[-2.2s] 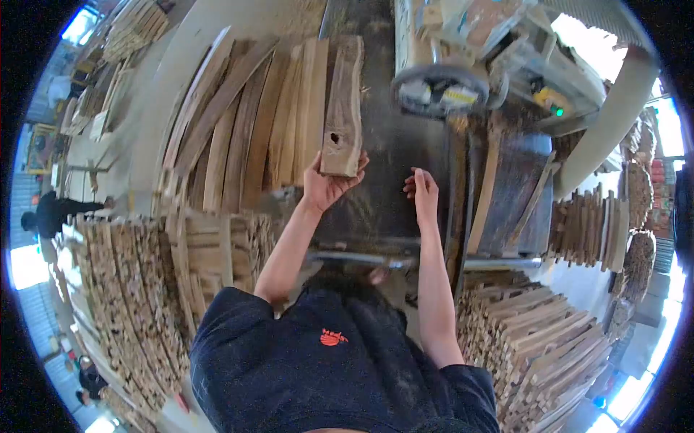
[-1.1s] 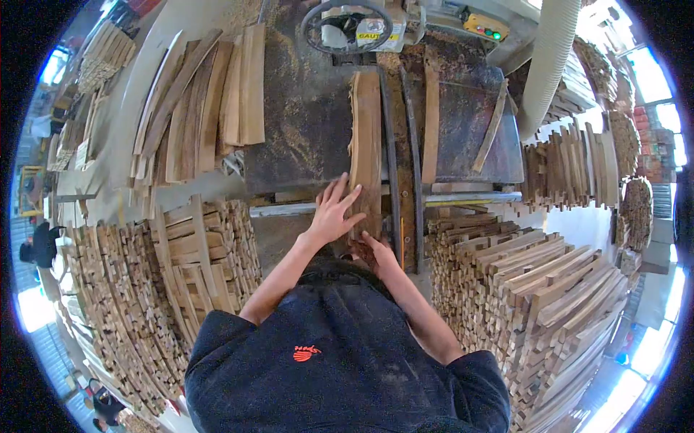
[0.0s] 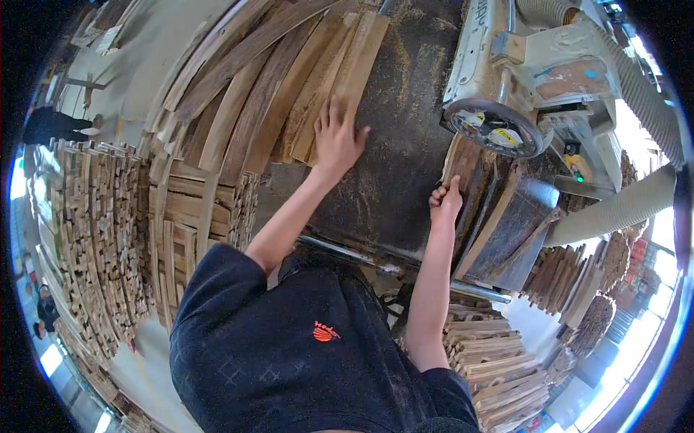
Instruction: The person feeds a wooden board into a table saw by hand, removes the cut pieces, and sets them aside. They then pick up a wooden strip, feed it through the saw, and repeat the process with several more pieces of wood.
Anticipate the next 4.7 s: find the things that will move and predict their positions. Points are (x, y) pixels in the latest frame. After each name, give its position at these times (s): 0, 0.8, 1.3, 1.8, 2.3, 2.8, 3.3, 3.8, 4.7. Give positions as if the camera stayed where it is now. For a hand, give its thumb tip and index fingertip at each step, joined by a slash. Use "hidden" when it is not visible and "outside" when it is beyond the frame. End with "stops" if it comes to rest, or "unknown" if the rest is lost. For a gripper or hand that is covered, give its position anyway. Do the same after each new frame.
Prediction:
light brown wooden board: (354, 78) (366, 186) (380, 217) (382, 217) (434, 217) (452, 187) (456, 174) (468, 156) hidden
pale bark-edged wooden strip: (329, 81) (329, 81) (329, 81) (329, 81) (329, 81) (329, 81) (329, 81) (329, 81) (335, 181)
left hand: (372, 131)/(365, 106) (343, 209)/(373, 213) (367, 247)/(376, 241) (379, 267)/(367, 234) (419, 255)/(430, 233) (453, 204)/(461, 185) (459, 190)/(467, 169) (367, 124)/(359, 106) (312, 205)/(349, 207)
right hand: (460, 176)/(446, 185) (402, 240)/(395, 238) (375, 292)/(376, 283) (371, 296)/(378, 281) (402, 284)/(387, 281) (429, 241)/(413, 245) (434, 224)/(421, 230) (460, 184)/(446, 189) (394, 260)/(387, 256)

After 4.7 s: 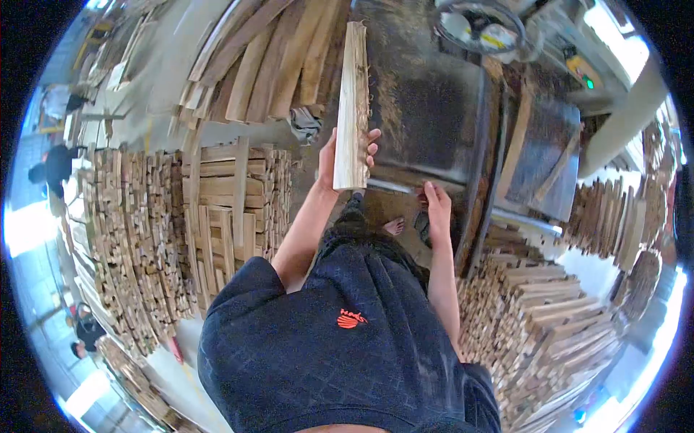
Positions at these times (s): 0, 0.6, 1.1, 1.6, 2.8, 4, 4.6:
pale bark-edged wooden strip: (352, 105) (414, 140) (424, 145) (422, 142) (425, 135) (470, 100) (473, 80)
narrow brown wooden strip: (515, 144) (517, 137) (491, 165) (396, 133) (412, 133) (372, 112) (372, 112)
left hand: (334, 125)/(370, 121) (406, 172)/(411, 181) (408, 168)/(401, 160) (395, 175)/(390, 147) (401, 175)/(398, 166) (474, 125)/(468, 102) outside
right hand: (429, 181)/(422, 182) (512, 173)/(514, 171) (475, 215)/(486, 212) (403, 194)/(412, 188) (415, 194)/(413, 186) (458, 161)/(444, 166) (474, 92)/(460, 100)

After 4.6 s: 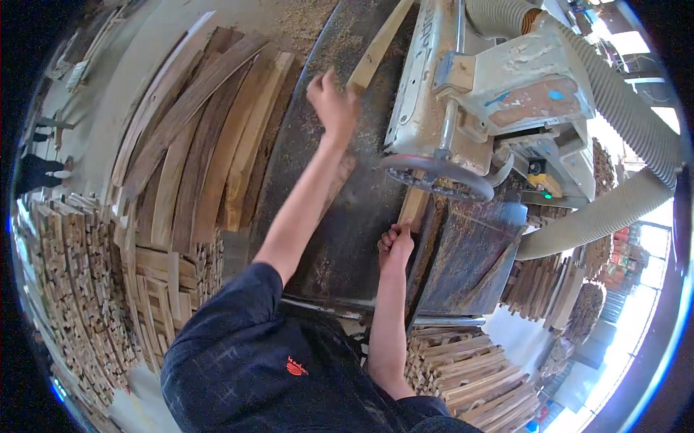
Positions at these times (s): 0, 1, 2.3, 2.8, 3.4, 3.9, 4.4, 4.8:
narrow brown wooden strip: (338, 182) (297, 231) (297, 223) stops
pale squared wooden strip: (377, 45) (356, 303) (377, 286) (405, 260) (393, 298) (407, 283) (411, 219) (416, 197)
left hand: (350, 89)/(338, 74) (293, 314)/(290, 301) (349, 301)/(353, 285) (399, 275)/(408, 258) (379, 319)/(379, 292) (390, 278)/(391, 256) (414, 217)/(413, 190) (286, 194)/(282, 178)
right hand: (412, 219)/(395, 227) (328, 329)/(333, 313) (348, 320)/(365, 309) (377, 310)/(366, 306) (366, 349)/(364, 342) (374, 317)/(358, 319) (397, 251)/(386, 258) (418, 208)/(404, 215)

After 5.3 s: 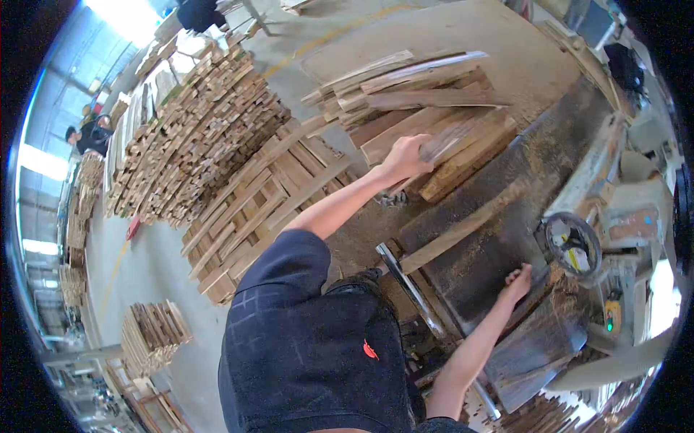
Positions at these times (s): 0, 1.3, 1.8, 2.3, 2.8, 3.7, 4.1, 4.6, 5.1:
reddish-brown wooden plank: (450, 141) (489, 317) (522, 287) (533, 274) (546, 258) hidden hidden hidden hidden
dark grey-brown wooden plank: (434, 99) (434, 99) (434, 99) (434, 99) (453, 108) (463, 277) (479, 310) (508, 299) (519, 289)
left hand: (426, 167)/(431, 140) (480, 323)/(485, 303) (522, 292)/(522, 271) (539, 243)/(540, 241) (417, 122)/(413, 105) (433, 304)/(440, 284) (463, 330)/(473, 312) (500, 314)/(510, 294) (519, 311)/(525, 285)
right hand: (528, 265)/(522, 264) (433, 348)/(423, 336) (482, 319)/(468, 316) (520, 290)/(508, 289) (545, 262)/(533, 261) (403, 340)/(414, 327) (425, 351)/(422, 342) (461, 337)/(444, 337) (475, 324)/(460, 322)

